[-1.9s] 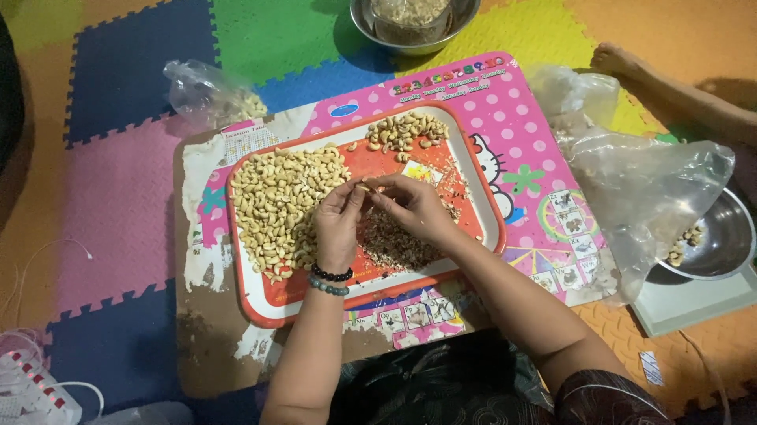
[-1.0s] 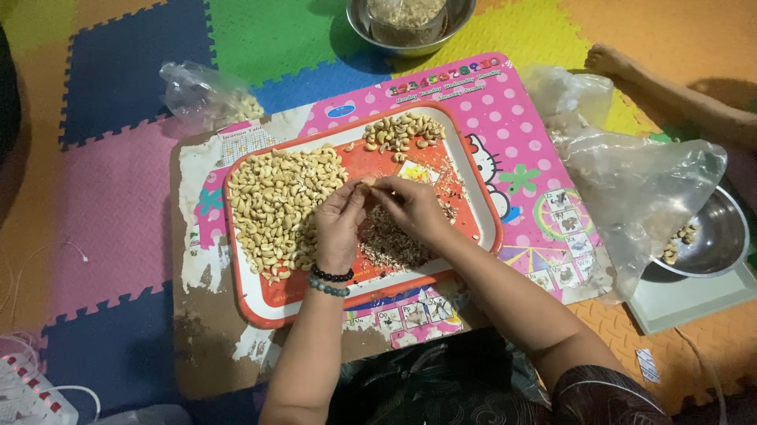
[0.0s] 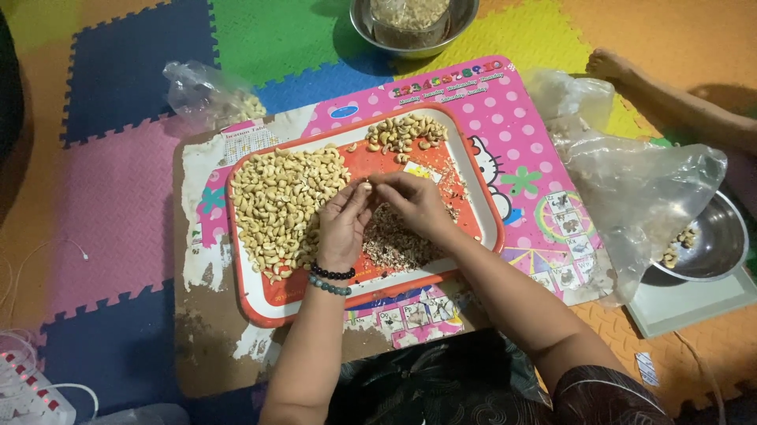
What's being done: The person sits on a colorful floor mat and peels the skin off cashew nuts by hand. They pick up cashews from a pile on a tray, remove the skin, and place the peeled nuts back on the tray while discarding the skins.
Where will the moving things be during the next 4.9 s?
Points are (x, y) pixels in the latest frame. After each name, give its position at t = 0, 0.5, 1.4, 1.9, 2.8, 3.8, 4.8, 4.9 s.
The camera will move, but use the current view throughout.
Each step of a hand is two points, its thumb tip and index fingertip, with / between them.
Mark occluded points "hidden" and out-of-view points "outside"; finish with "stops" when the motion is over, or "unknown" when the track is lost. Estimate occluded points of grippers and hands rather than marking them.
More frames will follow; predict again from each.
left hand: (360, 185)/(363, 180) (361, 186)/(367, 178) (358, 188)/(362, 180) (360, 189)/(364, 180) (361, 190)/(363, 181) (363, 197)/(361, 183) (338, 183)/(316, 164) (337, 182)/(314, 163)
right hand: (381, 187)/(373, 179) (381, 190)/(373, 181) (375, 196)/(369, 180) (380, 192)/(376, 183) (381, 188)/(378, 182) (377, 201)/(373, 176) (408, 172)/(409, 142) (398, 163)/(399, 133)

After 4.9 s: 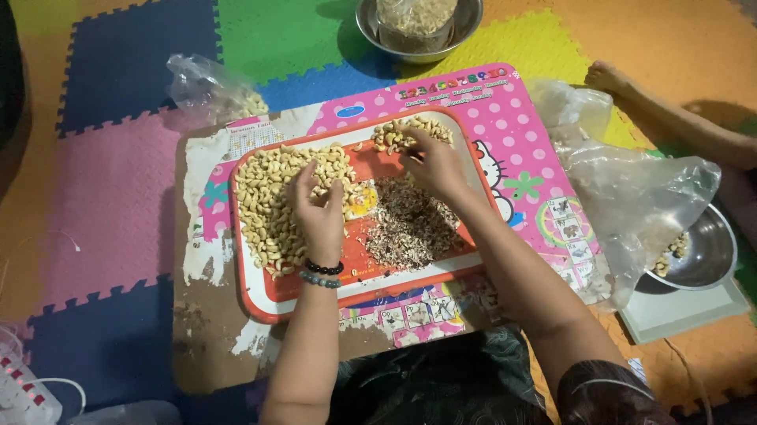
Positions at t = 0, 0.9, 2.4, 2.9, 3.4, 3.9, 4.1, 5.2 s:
cashew nut: hidden (363, 180) (371, 186) (370, 186) (372, 187) (375, 192) stops
left hand: (338, 179)/(315, 160) (362, 187)/(359, 172) (373, 192)/(361, 175) (365, 190)/(361, 178) (369, 191)/(361, 179) (371, 192)/(364, 182) (375, 194)/(365, 185) (376, 199)/(361, 180)
right hand: (399, 162)/(401, 132) (395, 172)/(392, 144) (390, 194)/(380, 181) (389, 187)/(381, 175) (391, 194)/(382, 179) (385, 193)/(378, 177) (385, 196)/(377, 177) (388, 197)/(378, 184)

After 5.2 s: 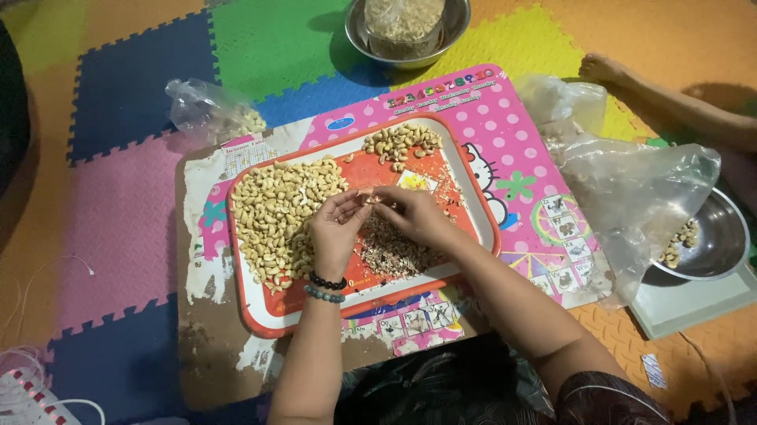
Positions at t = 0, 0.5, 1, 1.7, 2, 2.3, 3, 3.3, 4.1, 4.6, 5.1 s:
small thin peeling knife: hidden hidden hidden (460, 178) (447, 195) hidden hidden hidden hidden (452, 214) (452, 214)
left hand: (370, 208)/(355, 190) (363, 201)/(360, 190) (356, 201)/(360, 198) (355, 198)/(351, 186) (368, 202)/(364, 195) (355, 198)/(356, 186) (363, 202)/(360, 193) (365, 203)/(361, 196) (354, 195)/(362, 196) stops
right hand: (381, 206)/(370, 193) (386, 190)/(380, 180) (382, 204)/(370, 197) (401, 164)/(384, 148) (379, 193)/(356, 175) (382, 187)/(373, 167) (378, 200)/(368, 187) (380, 198)/(367, 191) (374, 203)/(368, 184) (382, 195)/(370, 188) (371, 205)/(367, 185)

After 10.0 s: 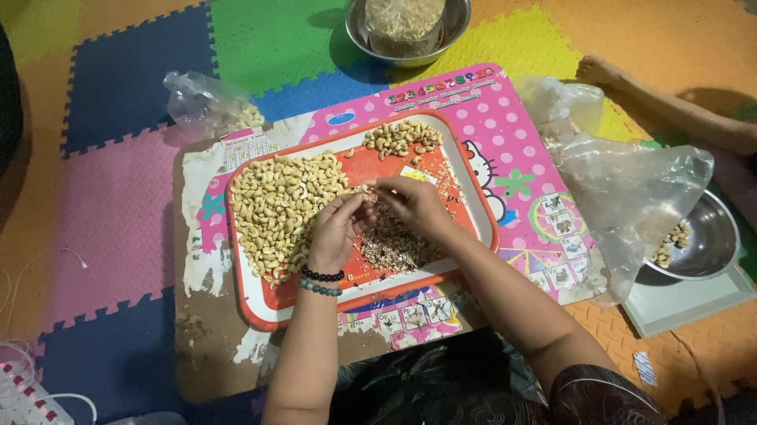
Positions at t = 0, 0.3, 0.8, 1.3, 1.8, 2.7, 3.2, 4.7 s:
left hand: (358, 195)/(362, 198) (356, 191)/(360, 192) (355, 191)/(361, 195) (364, 193)/(357, 186) (371, 197)/(361, 188) (359, 192)/(351, 185) stops
right hand: (383, 193)/(373, 183) (377, 201)/(371, 188) (373, 203)/(372, 183) (379, 191)/(373, 178) (375, 195)/(371, 183) (371, 197)/(370, 186) stops

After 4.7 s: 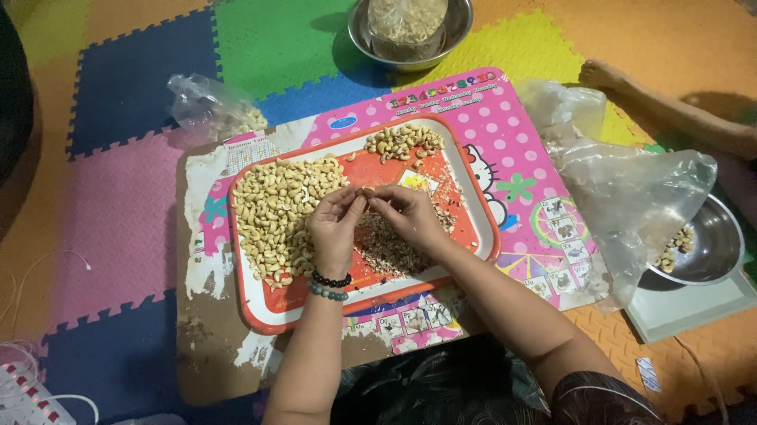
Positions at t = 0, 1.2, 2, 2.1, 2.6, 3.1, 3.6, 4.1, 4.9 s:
right hand: (370, 202)/(367, 194) (371, 198)/(367, 190) (375, 192)/(372, 188) (374, 195)/(373, 185) (376, 196)/(371, 187) (376, 203)/(370, 191) (373, 199)/(368, 187) (403, 181)/(395, 162) (409, 177)/(398, 152)

